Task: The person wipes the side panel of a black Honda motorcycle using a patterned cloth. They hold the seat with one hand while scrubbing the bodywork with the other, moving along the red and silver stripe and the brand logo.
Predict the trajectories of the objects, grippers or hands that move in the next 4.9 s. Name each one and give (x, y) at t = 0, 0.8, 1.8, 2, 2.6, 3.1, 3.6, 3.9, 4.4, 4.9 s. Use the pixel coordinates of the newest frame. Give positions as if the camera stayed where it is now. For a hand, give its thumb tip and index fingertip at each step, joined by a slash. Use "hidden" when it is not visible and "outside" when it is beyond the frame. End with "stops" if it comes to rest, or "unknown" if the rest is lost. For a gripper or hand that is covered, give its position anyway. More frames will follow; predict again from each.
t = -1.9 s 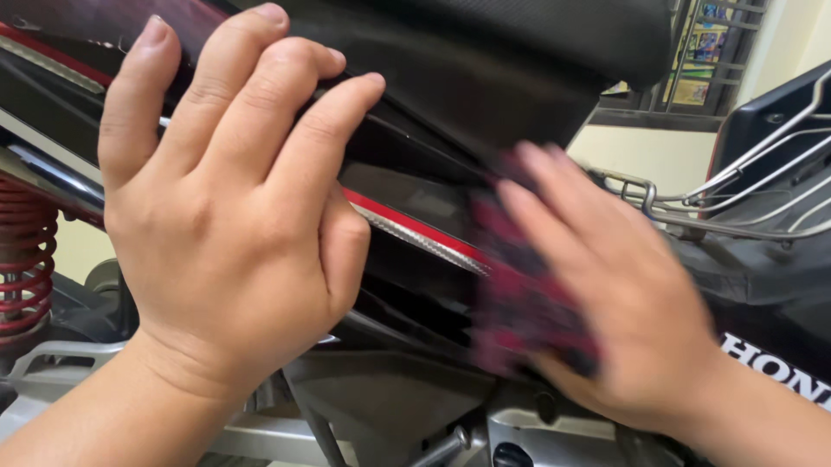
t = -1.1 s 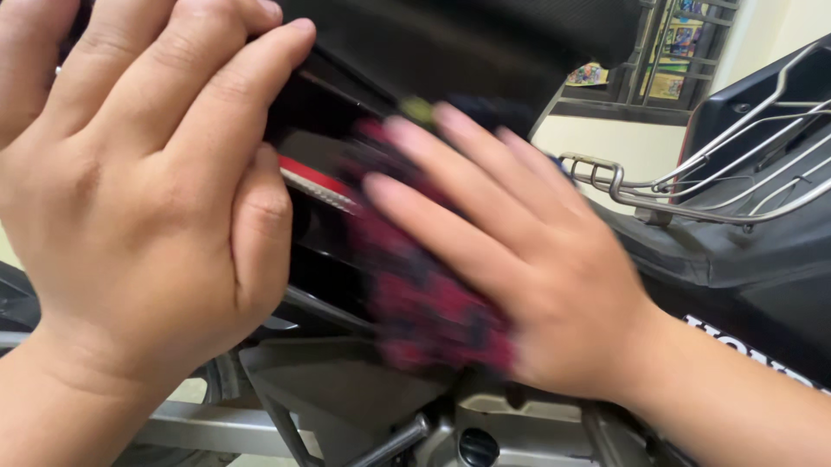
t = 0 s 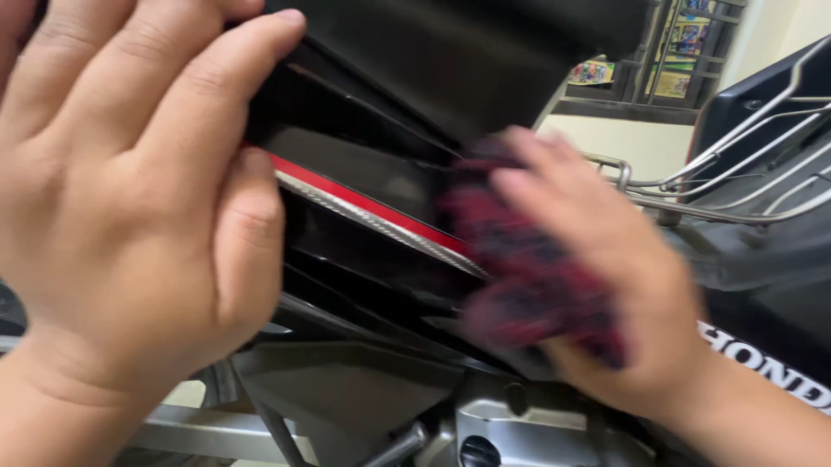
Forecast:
patterned knit cloth: (532, 253) (414, 199) (542, 276) (379, 171) (490, 157) (491, 166) (407, 118) (539, 234) (552, 230) (477, 193)
left hand: (249, 192)/(271, 72) (283, 172)/(292, 44) (249, 174)/(271, 23) (254, 175)/(271, 25) (249, 180)/(269, 41) (246, 163)/(271, 21) (227, 177)/(259, 21) (233, 172)/(260, 26) (254, 176)/(276, 28) (280, 175)/(296, 60)
right hand: (537, 321)/(510, 187) (386, 280)/(395, 106) (533, 345)/(540, 212) (370, 272)/(377, 80) (469, 207)/(527, 83) (471, 269)/(504, 159) (370, 251)/(386, 109) (569, 318)/(553, 235) (569, 313)/(548, 246) (498, 285)/(462, 221)

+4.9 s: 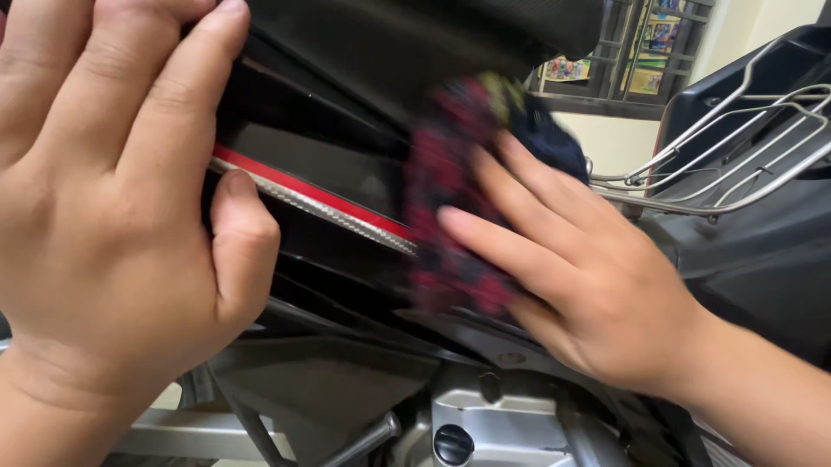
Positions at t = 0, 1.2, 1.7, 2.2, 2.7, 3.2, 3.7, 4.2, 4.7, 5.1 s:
patterned knit cloth: (474, 195) (542, 227) (528, 227) (457, 205) (417, 177) (358, 133) (356, 146) (542, 139) (553, 133) (555, 150)
left hand: (260, 181)/(274, 52) (210, 275)/(214, 205) (181, 136)/outside (232, 168)/(237, 12) (202, 171)/outside (204, 173)/outside (205, 180)/(227, 9) (189, 168)/outside (228, 182)/(241, 24) (206, 172)/(216, 0)
right hand: (497, 291)/(458, 225) (563, 312)/(531, 250) (551, 307)/(519, 245) (487, 311)/(433, 240) (441, 306)/(384, 219) (325, 319)/(257, 174) (317, 316)/(259, 178) (535, 158)/(545, 185) (521, 148)/(579, 228) (533, 165)/(601, 277)

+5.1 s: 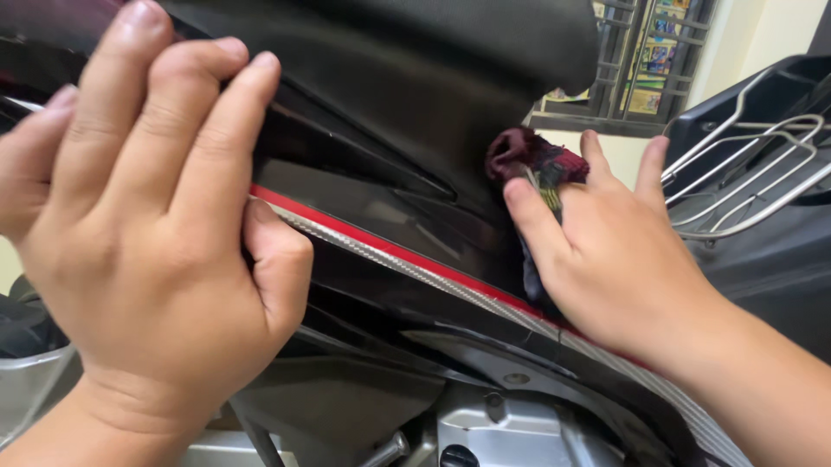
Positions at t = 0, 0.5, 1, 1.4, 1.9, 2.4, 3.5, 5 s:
patterned knit cloth: (535, 179) (531, 180) (361, 240) (453, 261) (547, 270) (513, 249) (418, 274) (445, 37)
left hand: (258, 200)/(269, 73) (244, 202)/(265, 69) (259, 199)/(274, 63) (253, 203)/(272, 68) (245, 201)/(265, 65) (239, 194)/(265, 74) (282, 234)/(280, 105) (295, 95)/(260, 95)
right hand: (516, 191)/(576, 288) (478, 216)/(570, 280) (375, 357)/(329, 209) (464, 351)/(458, 226) (549, 332)/(550, 225) (526, 299)/(509, 199) (471, 330)/(397, 238) (443, 152)/outside

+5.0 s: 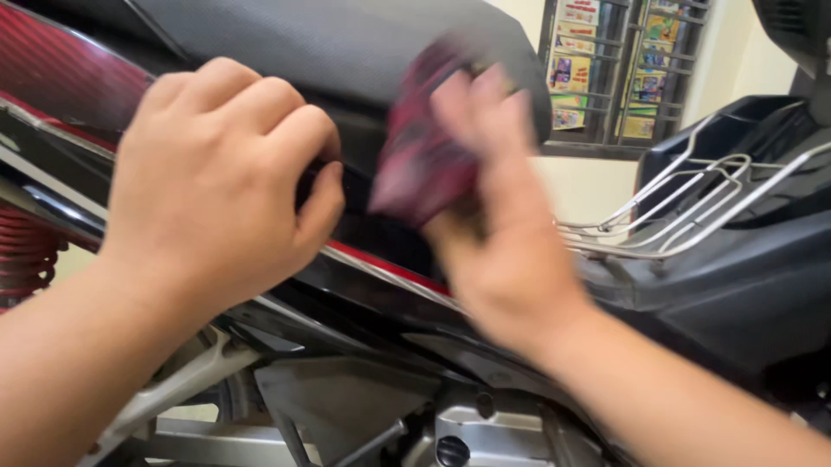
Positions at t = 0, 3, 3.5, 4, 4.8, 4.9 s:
patterned knit cloth: (428, 136) (409, 231) (454, 241) (497, 257) (357, 219) (365, 232)
right hand: (430, 204)/(446, 100) (428, 310)/(400, 211) (481, 298)/(456, 220) (501, 300)/(489, 230) (322, 297)/(313, 182) (375, 310)/(341, 206)

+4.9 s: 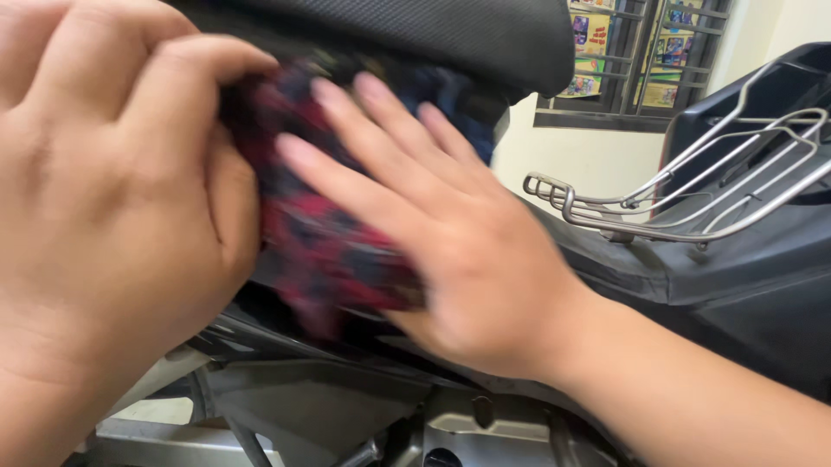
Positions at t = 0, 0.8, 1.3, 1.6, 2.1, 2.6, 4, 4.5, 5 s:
patterned knit cloth: (338, 201) (493, 282) (458, 308) (638, 272) (555, 288) (604, 308) (612, 334) (584, 308) (464, 250)
left hand: (223, 133)/(272, 96) (208, 128)/(247, 118) (198, 130)/(234, 119) (370, 241)/(374, 175) (555, 320)/(592, 269) (628, 378)/(662, 275) (626, 410)/(708, 367) (588, 373)/(662, 319) (518, 382)/(587, 243)
right hand: (355, 305)/(299, 162) (511, 341)/(474, 254) (502, 376)/(430, 278) (673, 242)/(625, 244) (700, 258)/(663, 309) (703, 353)/(694, 303) (711, 358)/(703, 298) (708, 359)/(703, 302) (714, 360)/(706, 305)

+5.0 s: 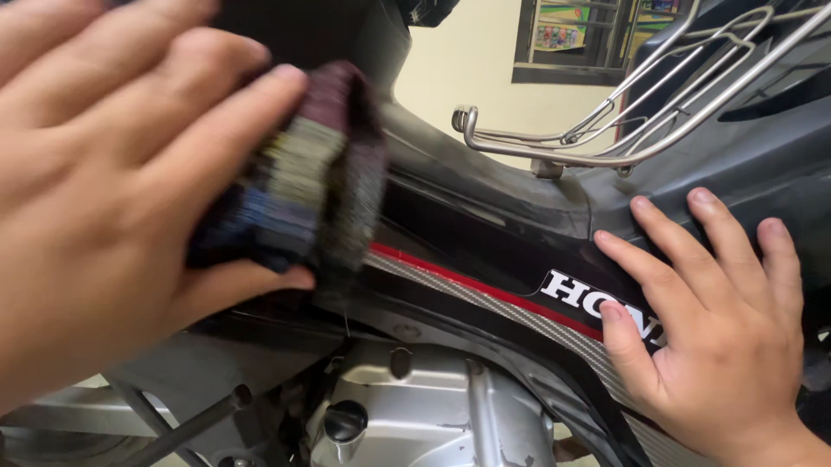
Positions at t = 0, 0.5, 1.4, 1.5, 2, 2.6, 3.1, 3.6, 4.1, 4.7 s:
patterned knit cloth: (279, 175) (452, 217) (324, 159) (387, 199) (302, 164) (295, 159) (449, 233) (460, 231) (415, 239) (357, 191)
left hand: (374, 332)/(425, 162) (468, 324)/(465, 188) (435, 299)/(481, 166) (454, 307)/(477, 163) (382, 271)/(460, 167) (375, 278)/(432, 151) (437, 299)/(536, 219) (538, 292)/(563, 199) (470, 311)/(535, 225) (478, 303)/(540, 211)
right hand: (613, 305)/(609, 246) (619, 306)/(613, 248) (617, 313)/(612, 246) (617, 315)/(615, 245) (616, 313)/(612, 245) (619, 316)/(618, 251) (622, 318)/(621, 253) (624, 320)/(624, 248) (625, 314)/(623, 249) (625, 320)/(631, 255)

